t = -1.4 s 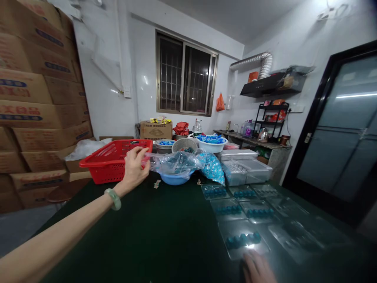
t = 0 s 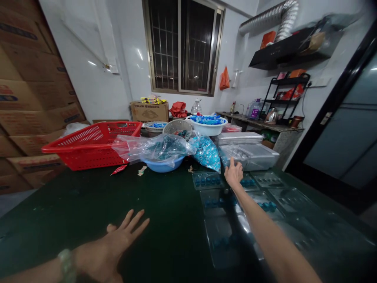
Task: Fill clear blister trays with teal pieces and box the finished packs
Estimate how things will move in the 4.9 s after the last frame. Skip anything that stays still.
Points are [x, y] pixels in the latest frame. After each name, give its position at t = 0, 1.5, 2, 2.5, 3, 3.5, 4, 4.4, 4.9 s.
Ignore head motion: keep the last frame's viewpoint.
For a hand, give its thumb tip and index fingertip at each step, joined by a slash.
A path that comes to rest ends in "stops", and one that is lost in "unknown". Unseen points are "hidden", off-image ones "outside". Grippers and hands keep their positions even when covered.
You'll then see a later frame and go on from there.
single clear blister tray: [234, 156] [232, 154] [231, 152] [171, 127] [173, 146] [174, 144] [180, 146] stops
left hand: outside/[148, 219] outside/[148, 219] outside/[147, 219] outside/[148, 221] [120, 268]/[151, 226] outside/[146, 221] outside/[148, 221] stops
right hand: [227, 166]/[232, 158] [233, 161]/[236, 154] [240, 159]/[237, 158] [180, 144]/[171, 138] [147, 149]/[151, 147] [169, 145]/[170, 137] [225, 161]/[239, 156] [222, 161]/[238, 157] [226, 161]/[240, 157]

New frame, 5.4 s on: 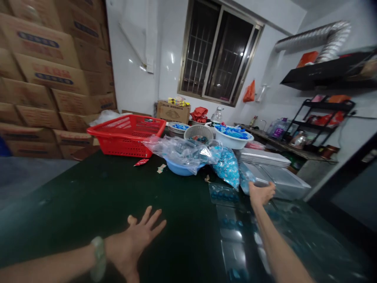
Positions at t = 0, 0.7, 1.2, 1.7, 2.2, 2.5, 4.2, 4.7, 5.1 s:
short stack of clear blister trays: [253, 177] [256, 177] [254, 169] [260, 176] [258, 179] [258, 179] [244, 175] stops
white basin of blue pieces: [232, 137] [232, 137] [232, 137] [232, 137] [232, 137] [232, 137] hidden [187, 127] [185, 130]
left hand: outside/[166, 219] outside/[166, 219] outside/[165, 219] outside/[165, 220] outside/[167, 219] [227, 190]/[234, 185] unknown
right hand: [252, 181]/[271, 183] [259, 182]/[281, 184] [260, 175]/[279, 180] [267, 180]/[288, 185] [261, 183]/[282, 185] [261, 185]/[282, 186] unknown

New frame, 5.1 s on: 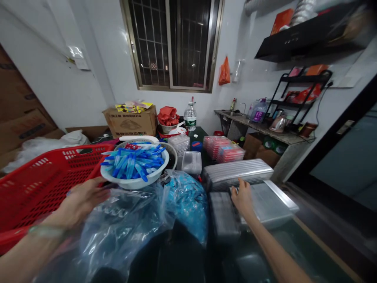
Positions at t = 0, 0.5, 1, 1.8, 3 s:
right hand: [235, 186]/[237, 178] [234, 185]/[233, 171] stops

